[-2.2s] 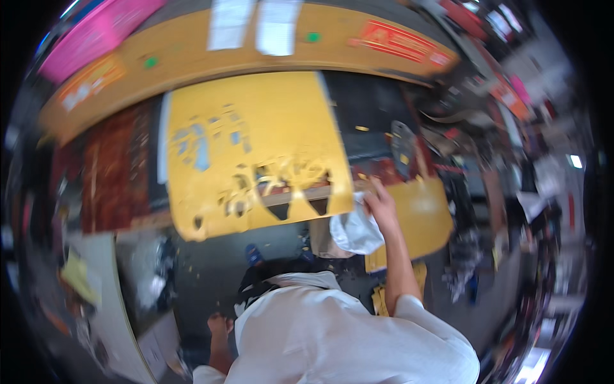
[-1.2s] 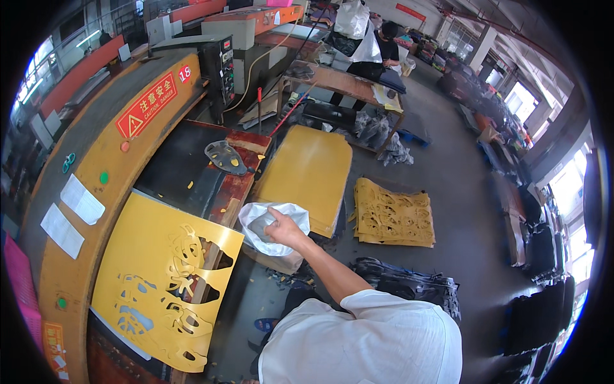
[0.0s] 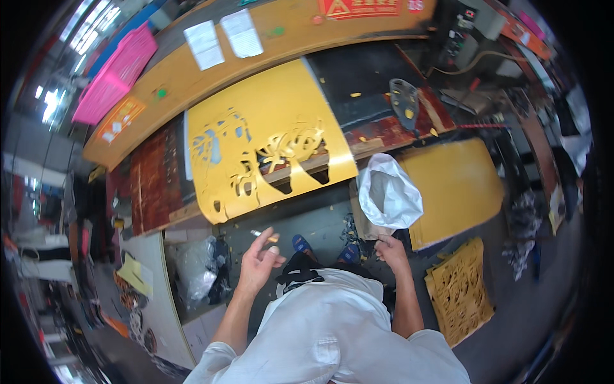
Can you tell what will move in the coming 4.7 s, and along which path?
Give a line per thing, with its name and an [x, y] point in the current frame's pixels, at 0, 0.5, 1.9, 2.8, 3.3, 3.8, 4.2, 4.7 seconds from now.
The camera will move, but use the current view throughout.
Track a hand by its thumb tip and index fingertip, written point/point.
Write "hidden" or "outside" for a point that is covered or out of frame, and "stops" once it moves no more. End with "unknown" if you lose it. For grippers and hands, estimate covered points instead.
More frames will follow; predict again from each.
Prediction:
lit cigarette: [264, 236] [299, 331] hidden [279, 307] stops
yellow cut-out shoe pieces: [303, 144] [303, 144] [322, 136] [281, 163] [262, 174] [283, 171] [312, 174] [262, 148]
left hand: [274, 250]/[269, 231] [160, 363]/[218, 323] [262, 165]/[261, 171] [264, 172]/[278, 176] [250, 166]/[265, 164] [270, 159]/[284, 156] [308, 158]/[319, 158] [241, 136]/[250, 133]
right hand: [378, 244]/[376, 237] [338, 216]/[339, 211] [338, 141]/[335, 145] [295, 176]/[292, 167] [325, 162]/[323, 159] [298, 173]/[295, 174] [336, 171]/[334, 168] [300, 146]/[299, 146]

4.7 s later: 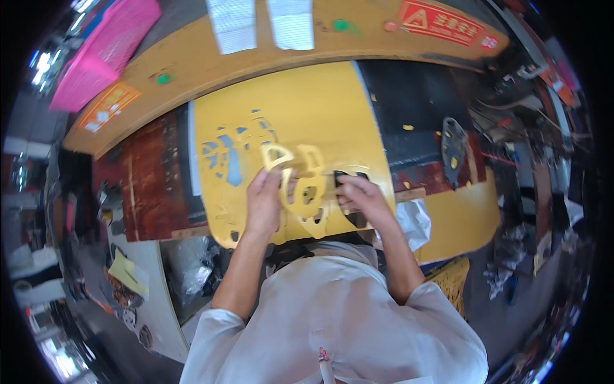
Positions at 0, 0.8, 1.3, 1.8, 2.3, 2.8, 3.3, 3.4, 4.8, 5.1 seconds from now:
yellow sheet with cut-out holes: [286, 139] [286, 139] [287, 156] [291, 152] [283, 159] [283, 155] [298, 147] stops
sole-shaped metal cutting die: [453, 151] [453, 151] [453, 151] [453, 151] [453, 151] [453, 151] [453, 144] [452, 142] [521, 266] [508, 313]
yellow cut-out shoe pieces: [300, 187] [399, 222] hidden hidden hidden hidden hidden hidden hidden hidden
left hand: [276, 170]/[285, 163] [323, 210]/[324, 209] [255, 245]/[259, 245] [203, 225]/[203, 224] [207, 219]/[210, 224] [245, 155]/[230, 137] [248, 169]/[236, 149] [247, 170]/[236, 150] [253, 162]/[241, 147] [258, 164]/[245, 148]
right hand: [343, 187]/[339, 181] [416, 237]/[418, 235] [414, 233]/[414, 230] [413, 200]/[413, 194] [384, 194]/[386, 193] [385, 196]/[388, 192] [442, 163]/[457, 159] [440, 159]/[459, 153] [514, 296]/[530, 257] [494, 339]/[523, 300]

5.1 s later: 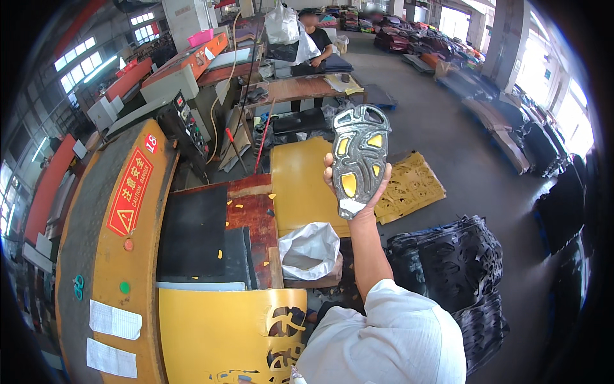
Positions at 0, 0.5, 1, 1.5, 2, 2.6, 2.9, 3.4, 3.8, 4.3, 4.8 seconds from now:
sole-shaped metal cutting die: [360, 160] [372, 168] [368, 173] [359, 177] [345, 185] [320, 200] [278, 214] [240, 267] [236, 275] [233, 316] [212, 355]
left hand: [241, 378]/outside [240, 376]/[226, 383] [240, 376]/[228, 383] [240, 377]/[228, 383] [241, 377]/[228, 383] [241, 381]/[227, 383] [244, 343]/[232, 334] [234, 286]/[218, 271] [236, 312]/[227, 296] [261, 379]/[248, 378] [266, 370]/[251, 371]
right hand: [393, 161]/[351, 138] [405, 171]/[366, 144] [400, 175]/[359, 150] [391, 176]/[350, 155] [377, 182]/[338, 164] [358, 190]/[313, 178] [312, 193]/[262, 194] [267, 238]/[228, 250] [266, 250]/[239, 259] [229, 305]/[225, 303] [235, 357]/[216, 354]

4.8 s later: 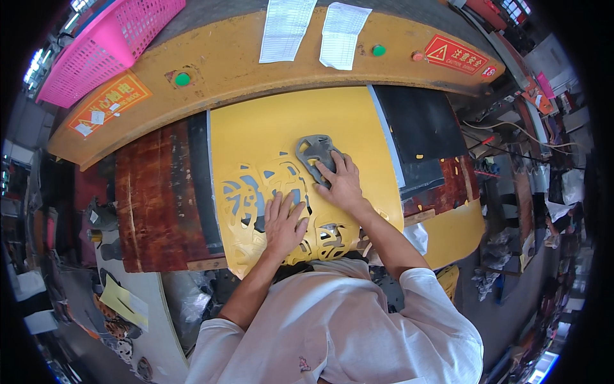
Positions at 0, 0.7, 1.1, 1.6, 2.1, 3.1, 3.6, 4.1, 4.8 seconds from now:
sole-shaped metal cutting die: [320, 160] [328, 163] [328, 163] [328, 163] [326, 160] [323, 155] [316, 149] [318, 154] [334, 147]
left hand: [306, 221]/[303, 204] [303, 221]/[301, 205] [304, 216]/[302, 203] [316, 216]/[310, 209] [338, 224]/[332, 202] [289, 203]/[282, 184] [279, 192]/[273, 176] [289, 196]/[284, 180] [291, 195]/[286, 180]
right hand: [319, 185]/[318, 164] [396, 195]/[394, 198] [395, 190]/[396, 195] [386, 167]/[385, 166] [345, 198]/[351, 174] [312, 181]/[319, 158] [307, 175]/[311, 151] [313, 179]/[316, 157] [335, 164]/[308, 145]

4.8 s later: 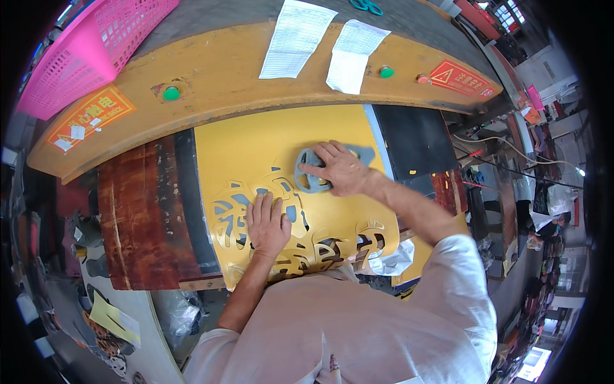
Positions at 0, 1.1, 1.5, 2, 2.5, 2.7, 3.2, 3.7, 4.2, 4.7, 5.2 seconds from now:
yellow sheet with cut-out holes: [290, 187] [290, 187] [290, 187] [289, 156] [270, 153] [286, 150] [286, 153] [289, 159] [294, 188] stops
sole-shaped metal cutting die: [331, 167] [317, 175] [314, 175] [308, 123] [308, 123] [308, 123] [308, 123] [308, 123] [308, 161] [413, 179] [426, 195]
red-brown sliding press board: [139, 216] [139, 216] [139, 216] [144, 180] [142, 172] [137, 164] [138, 166] [145, 178] [142, 216] stops
right hand: [331, 185]/[304, 165] [319, 211]/[314, 186] [314, 209]/[314, 184] [364, 146]/[366, 138] [358, 97]/[379, 81] [356, 123]/[359, 113] [347, 133]/[352, 135] [360, 162]/[362, 162] [307, 191]/[307, 163] [423, 184]/[418, 169] [421, 198]/[428, 191]

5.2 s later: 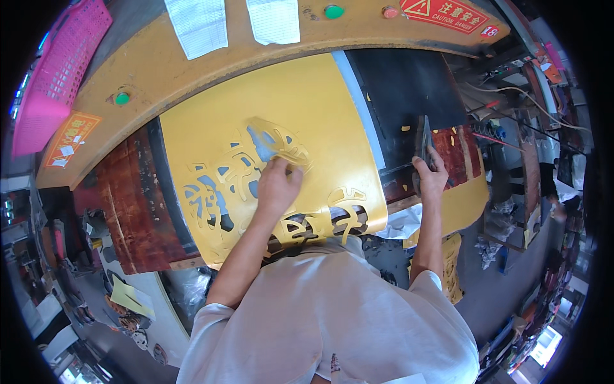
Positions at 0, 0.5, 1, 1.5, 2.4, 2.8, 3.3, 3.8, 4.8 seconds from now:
sole-shaped metal cutting die: [423, 154] [416, 143] [416, 145] [417, 149] [417, 149] [416, 150] [382, 113] [322, 122] [328, 115]
left hand: [297, 169]/[287, 164] [298, 177]/[281, 171] [295, 194]/[288, 195] [201, 231]/[194, 229] [180, 223]/[191, 225] [180, 219]/[191, 225] [176, 210]/[186, 213] [180, 210]/[186, 214] [184, 201]/[193, 203]
right hand: [417, 157]/[428, 148] [402, 162]/[414, 146] [401, 162]/[416, 145] [384, 173]/[387, 171] [376, 154]/[380, 146] [403, 149]/[429, 132] [389, 132]/[355, 116] [326, 140]/[329, 106] [371, 156]/[370, 162]

